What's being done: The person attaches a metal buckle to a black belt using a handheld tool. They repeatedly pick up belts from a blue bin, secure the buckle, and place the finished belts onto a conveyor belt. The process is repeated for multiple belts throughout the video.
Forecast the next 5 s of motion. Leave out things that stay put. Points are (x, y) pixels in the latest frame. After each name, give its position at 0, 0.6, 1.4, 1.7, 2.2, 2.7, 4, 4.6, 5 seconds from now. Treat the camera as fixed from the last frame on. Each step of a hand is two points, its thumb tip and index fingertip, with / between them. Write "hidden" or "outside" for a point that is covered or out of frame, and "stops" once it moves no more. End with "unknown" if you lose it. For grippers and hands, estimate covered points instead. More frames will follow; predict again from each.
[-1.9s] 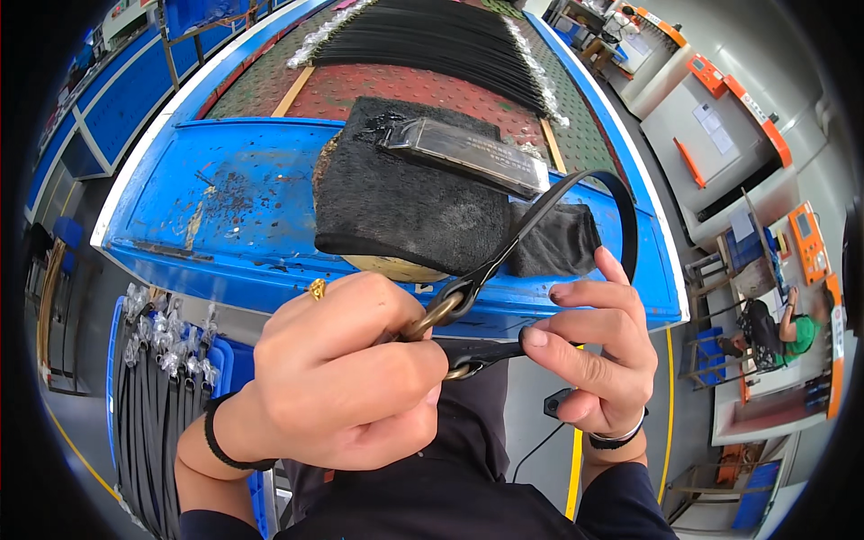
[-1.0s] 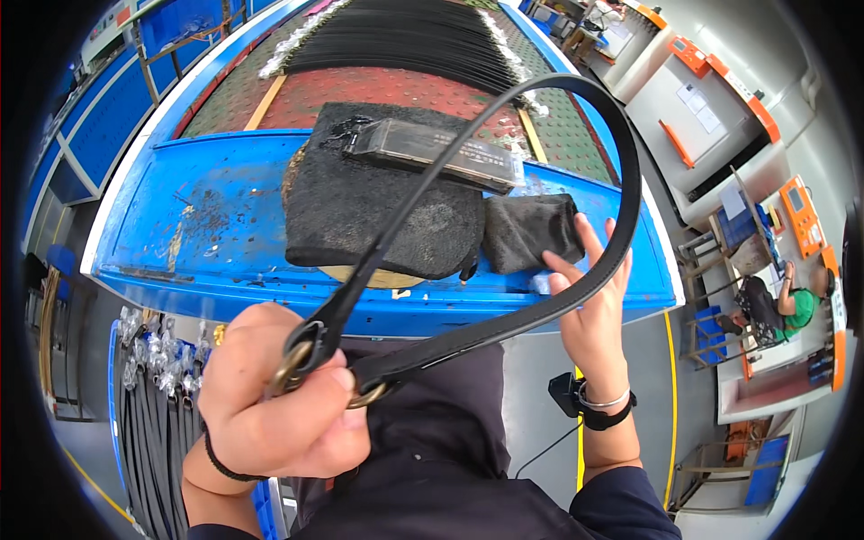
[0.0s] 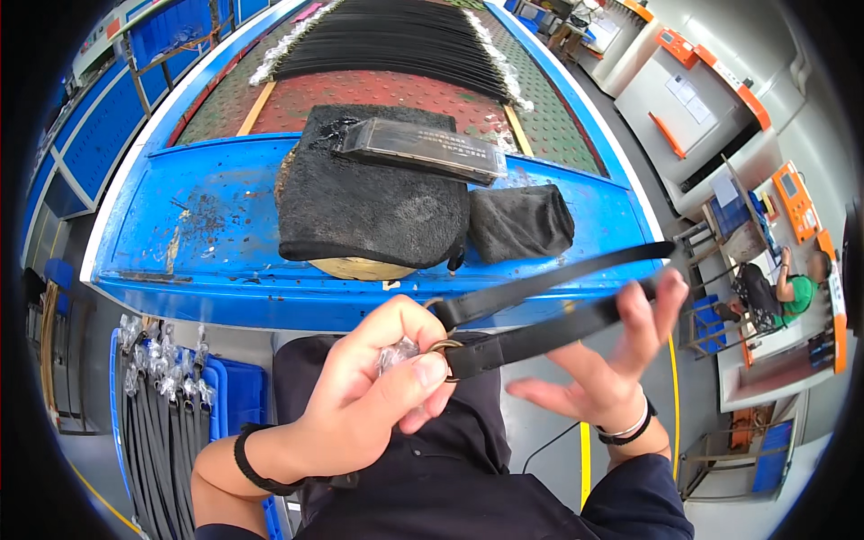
black leather strap with metal clasps: (661, 256) (620, 269) (601, 326) (542, 358) (486, 420) (456, 442) (513, 435) (501, 439) (505, 421)
clear plastic roller applicator tool: (424, 148) (424, 148) (424, 148) (424, 148) (432, 150) (567, 211) (507, 368) (504, 377) (547, 355)
left hand: (439, 359)/(438, 361) (401, 340)/(463, 353) (387, 385)/(384, 364) (313, 392)/(315, 383) (266, 415)/(253, 409) (302, 419)/(288, 419) (356, 442)/(352, 425) (358, 445)/(354, 426) (358, 444)/(346, 428)
right hand: (518, 380)/(534, 345) (542, 329)/(547, 323) (475, 369)/(471, 349) (518, 327)/(497, 257) (483, 194)/(493, 138) (655, 224)/(618, 188) (615, 373)/(611, 266) (621, 397)/(626, 280) (658, 351)/(633, 268)

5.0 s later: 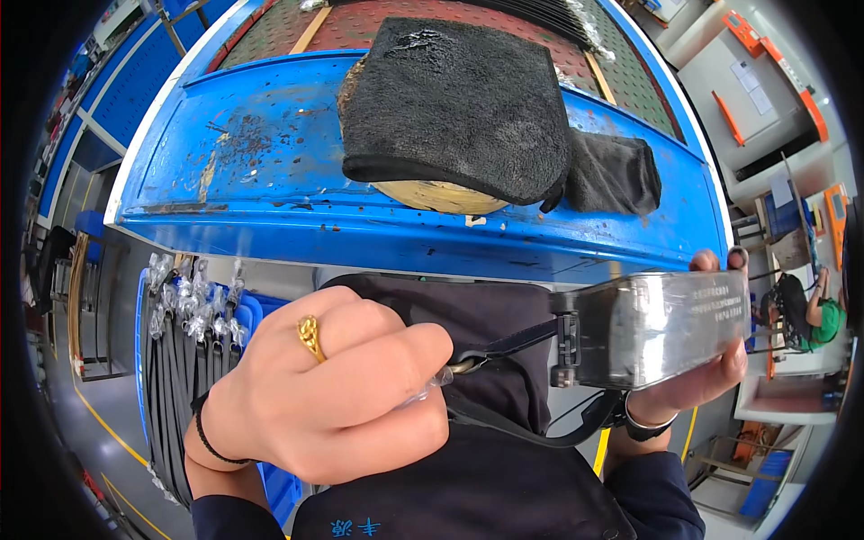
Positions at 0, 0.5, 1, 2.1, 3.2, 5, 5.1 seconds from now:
black leather strap with metal clasps: (607, 402) (588, 411) (599, 345) (612, 292) (584, 347) (603, 366) (602, 366)
clear plastic roller applicator tool: (655, 328) (623, 338) (620, 110) (530, 69) stops
left hand: (422, 416)/(416, 400) (458, 436)/(417, 403) (407, 423)/(368, 384) (465, 404)/(442, 373) (422, 403)/(416, 387) (355, 384)/(376, 369) (357, 385)/(378, 372)
right hand: (749, 342)/(724, 246) (725, 347)/(707, 235) (714, 147)/(682, 107) (524, 464)/(516, 377) (577, 421)/(541, 329) (539, 441)/(513, 363) (537, 439)/(511, 363)

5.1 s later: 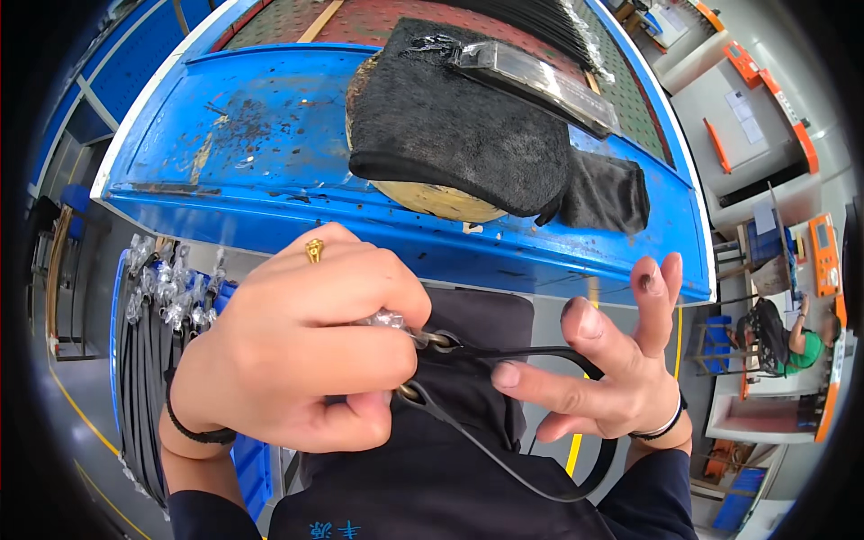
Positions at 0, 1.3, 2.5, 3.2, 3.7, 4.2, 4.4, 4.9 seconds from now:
black leather strap with metal clasps: (597, 374) (583, 429) (659, 365) hidden hidden (690, 52) (724, 196) (677, 212)
clear plastic roller applicator tool: (537, 84) (537, 84) (537, 84) (537, 84) (600, 70) (798, 298) (744, 324) (691, 345)
left hand: (352, 386)/(375, 373) (414, 408)/(399, 380) (328, 385)/(301, 339) (106, 211)/(127, 179) (121, 217)/(128, 212) (335, 234)/(345, 189) (487, 311)/(528, 286) (486, 351)/(529, 325)
right hand: (526, 445)/(503, 369) (552, 438)/(512, 357) (623, 224)/(626, 195) (648, 148)/(657, 119) (599, 140)/(616, 103) (797, 363)/(800, 311) (775, 380)/(779, 303) (743, 391)/(741, 279)

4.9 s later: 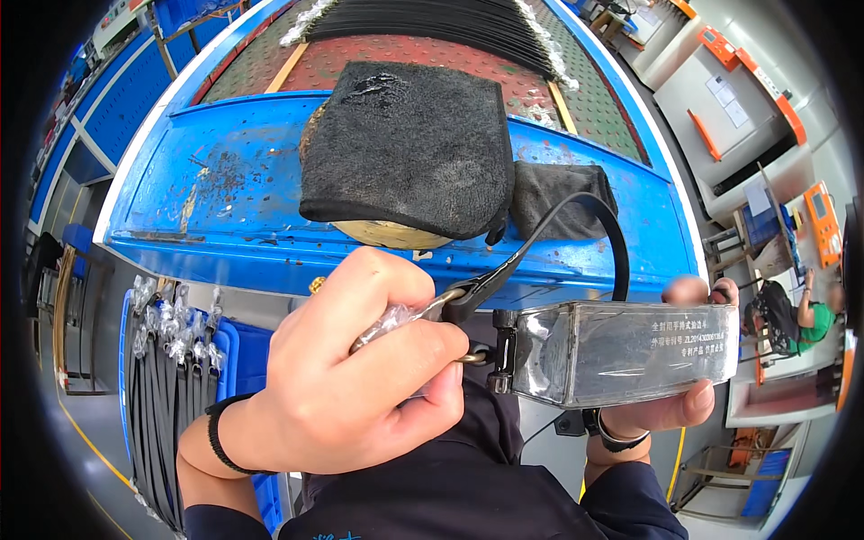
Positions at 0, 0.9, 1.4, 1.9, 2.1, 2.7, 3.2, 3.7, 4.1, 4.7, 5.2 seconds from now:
black leather strap with metal clasps: (603, 213) (610, 195) (629, 174) (535, 45) outside outside outside outside outside (517, 69) (552, 164)
clear plastic roller applicator tool: (618, 354) (645, 372) (617, 365) (795, 257) (596, 113) (449, 109) stops
left hand: (420, 368)/(449, 342) (411, 362)/(444, 339) (404, 372)/(448, 373) (267, 303)/(259, 276) (146, 276)/(153, 258) (144, 297)/(155, 286) (258, 337)/(224, 309) (344, 358)/(332, 358) (349, 366)/(344, 369) (273, 308)/(259, 284) (316, 337)/(294, 306)
right hand: (713, 394)/(712, 270) (717, 426)/(747, 313) (724, 393)/(720, 265) (799, 327)/(794, 245) (698, 171)/(672, 136) (608, 182)/(618, 156) (610, 204)/(605, 196) (411, 465)/(406, 385) (407, 474)/(398, 387) (596, 247)/(593, 212) (681, 329)/(664, 268)

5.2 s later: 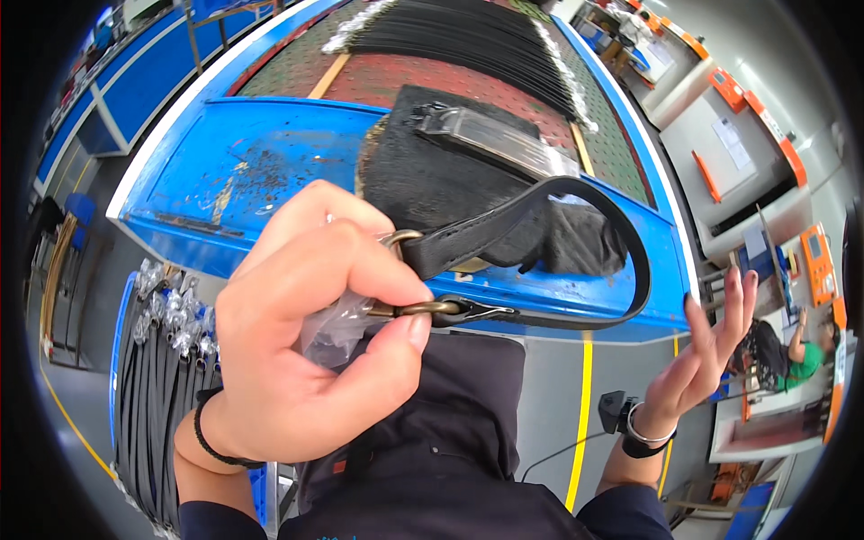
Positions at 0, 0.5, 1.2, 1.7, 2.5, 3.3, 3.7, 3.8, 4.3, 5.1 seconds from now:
black leather strap with metal clasps: (621, 220) (635, 253) (617, 176) (635, 217) (627, 220) (646, 209) (685, 233) (700, 248) (733, 302) (776, 214)
left hand: (412, 340)/(392, 311) (440, 377)/(427, 346) (400, 385)/(417, 375) (437, 392)/(462, 379) (433, 392)/(457, 379) (403, 376)/(425, 354) (446, 415)/(477, 404) (473, 439)/(486, 428) (514, 489)/(540, 486) (522, 391)/(522, 375)
right hand: (684, 349)/(671, 301) (539, 437)/(539, 371) (652, 280)/(636, 278) (595, 467)/(540, 379) (574, 454)/(531, 367) (592, 285)/(596, 261) (675, 443)/(663, 421) (619, 468)/(607, 458) (621, 495)/(608, 478) (637, 327)/(634, 302)

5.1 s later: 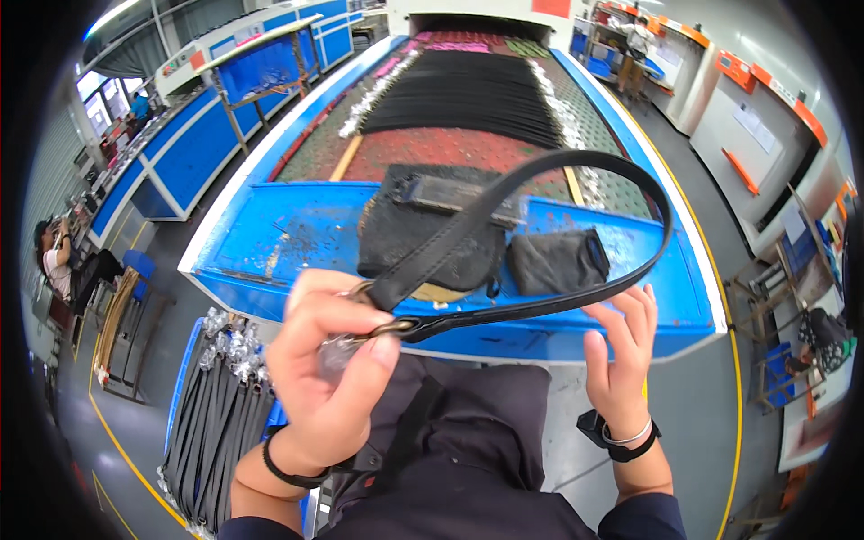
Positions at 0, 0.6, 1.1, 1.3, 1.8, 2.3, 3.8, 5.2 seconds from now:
black leather strap with metal clasps: (645, 182) (632, 75) (731, 101) (665, 37) (562, 44) (460, 121) (459, 127) (447, 102)
left hand: (390, 345)/(379, 329) (486, 242)/(495, 241) (592, 317)/(592, 290) (588, 355)/(600, 300) (336, 141)/(340, 123) (338, 148)/(336, 147) (345, 145)/(343, 145) (285, 151)/(287, 138)
right hand: (588, 332)/(589, 310) (601, 324)/(601, 310) (594, 325)/(588, 314) (598, 314)/(594, 320) (665, 259)/(675, 271) (601, 186)/(608, 188) (572, 167)/(577, 168) (618, 241)/(615, 233)

